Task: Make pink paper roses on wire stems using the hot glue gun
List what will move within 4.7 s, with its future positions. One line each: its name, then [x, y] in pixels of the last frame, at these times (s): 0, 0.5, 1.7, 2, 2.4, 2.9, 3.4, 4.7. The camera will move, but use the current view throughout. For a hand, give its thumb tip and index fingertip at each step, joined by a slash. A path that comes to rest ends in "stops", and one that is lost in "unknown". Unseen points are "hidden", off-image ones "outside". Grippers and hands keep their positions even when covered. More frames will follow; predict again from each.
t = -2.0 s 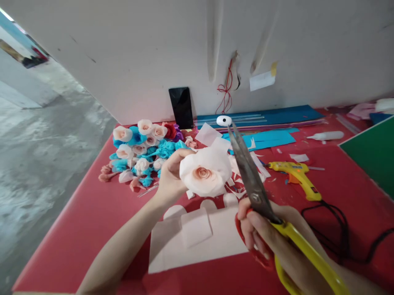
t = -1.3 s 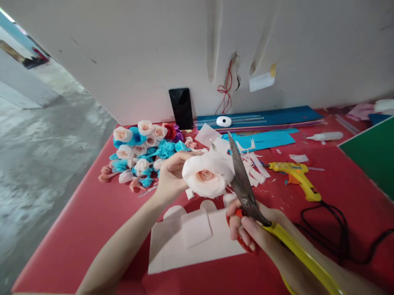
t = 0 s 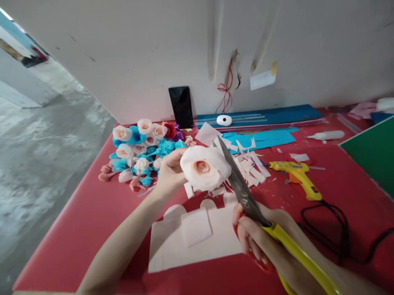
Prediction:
left hand: [201, 168]/[195, 161] [198, 162]/[191, 151] [192, 162]/[193, 158] [190, 159]/[193, 159] [198, 166]/[194, 157] unknown

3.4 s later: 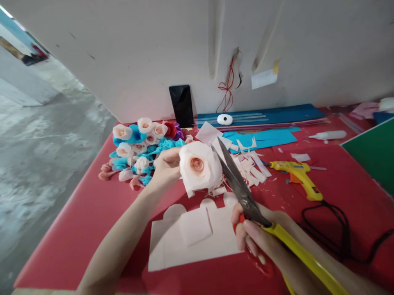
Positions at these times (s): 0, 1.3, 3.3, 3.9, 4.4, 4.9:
pale pink paper rose: hidden [203, 170] hidden [206, 188] [210, 190] [209, 178]
scissors with yellow and red handles: [254, 213] [252, 214] [252, 217] [262, 198] [277, 181] [266, 181]
right hand: [236, 216]/[235, 230] [234, 213]/[236, 229] [236, 216]/[237, 231] [237, 212]/[234, 194] [256, 192]/[246, 182] [247, 184]/[237, 181]

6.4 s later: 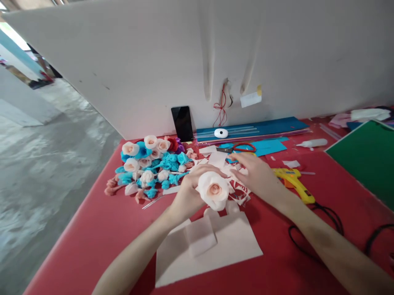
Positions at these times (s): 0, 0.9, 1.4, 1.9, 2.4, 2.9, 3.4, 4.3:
pale pink paper rose: [214, 189] [232, 204] [229, 205] [222, 202] [237, 206] [244, 205] [236, 208] [150, 157]
left hand: [226, 193]/[226, 191] [237, 207]/[232, 200] [239, 221]/[231, 198] [237, 210]/[222, 203] [239, 211]/[233, 209] [224, 200]/[235, 186] [229, 193]/[225, 197] [158, 162]/[153, 150]
right hand: [231, 167]/[228, 156] [226, 202]/[225, 204] [228, 207]/[240, 216] [228, 213]/[235, 217] [236, 211]/[238, 214] [237, 206]/[232, 199] [235, 206]/[226, 204] [228, 192]/[219, 185]

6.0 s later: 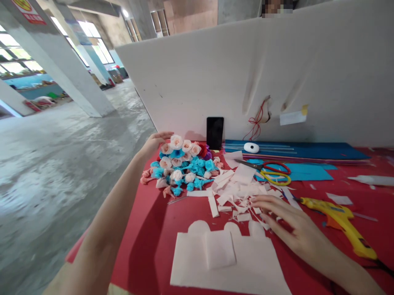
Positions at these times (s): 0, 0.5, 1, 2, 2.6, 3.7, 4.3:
small folded pink paper square: [220, 249] [220, 249] [219, 247] [216, 247] outside [280, 277] [280, 277]
left hand: [170, 135]/[172, 134] [165, 129]/[170, 129] outside [200, 284]/[219, 269] [233, 264]/[249, 258] [221, 250]/[232, 245] [189, 230]/[194, 228]
right hand: [263, 216]/[252, 209] [263, 215]/[252, 209] [261, 233]/[251, 234] [256, 275]/[242, 256] [309, 275]/[305, 281] [267, 258]/[251, 247] [249, 274]/[237, 262]

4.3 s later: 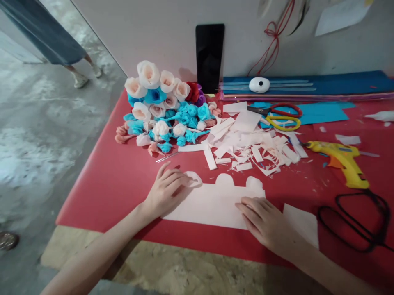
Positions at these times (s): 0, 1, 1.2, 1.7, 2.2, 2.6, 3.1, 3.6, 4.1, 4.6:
left hand: [185, 185]/[190, 183] [185, 187]/[188, 188] [182, 186]/[187, 189] [176, 177]/[181, 170] [158, 165]/[159, 165] [158, 167]/[160, 168] [158, 165]/[159, 169] [157, 167]/[160, 172] [154, 169]/[159, 173] [153, 168]/[157, 174]
right hand: [249, 214]/[237, 206] [247, 212]/[236, 205] [247, 212]/[236, 205] [247, 214]/[237, 205] [248, 213]/[237, 205] [247, 212]/[236, 205] [247, 213]/[236, 204] [247, 214]/[237, 205] [242, 210]/[233, 208] [180, 164]/[180, 155]

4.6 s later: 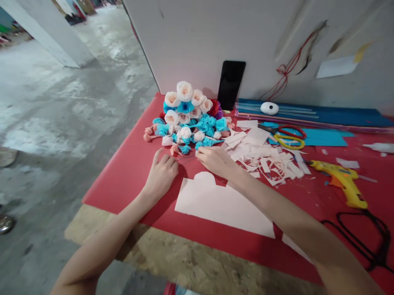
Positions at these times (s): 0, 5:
thin wire stem: [187, 159] [261, 192]
left hand: [175, 165]/[177, 170] [205, 291]/[206, 282]
right hand: [198, 164]/[198, 157] [266, 191]/[264, 186]

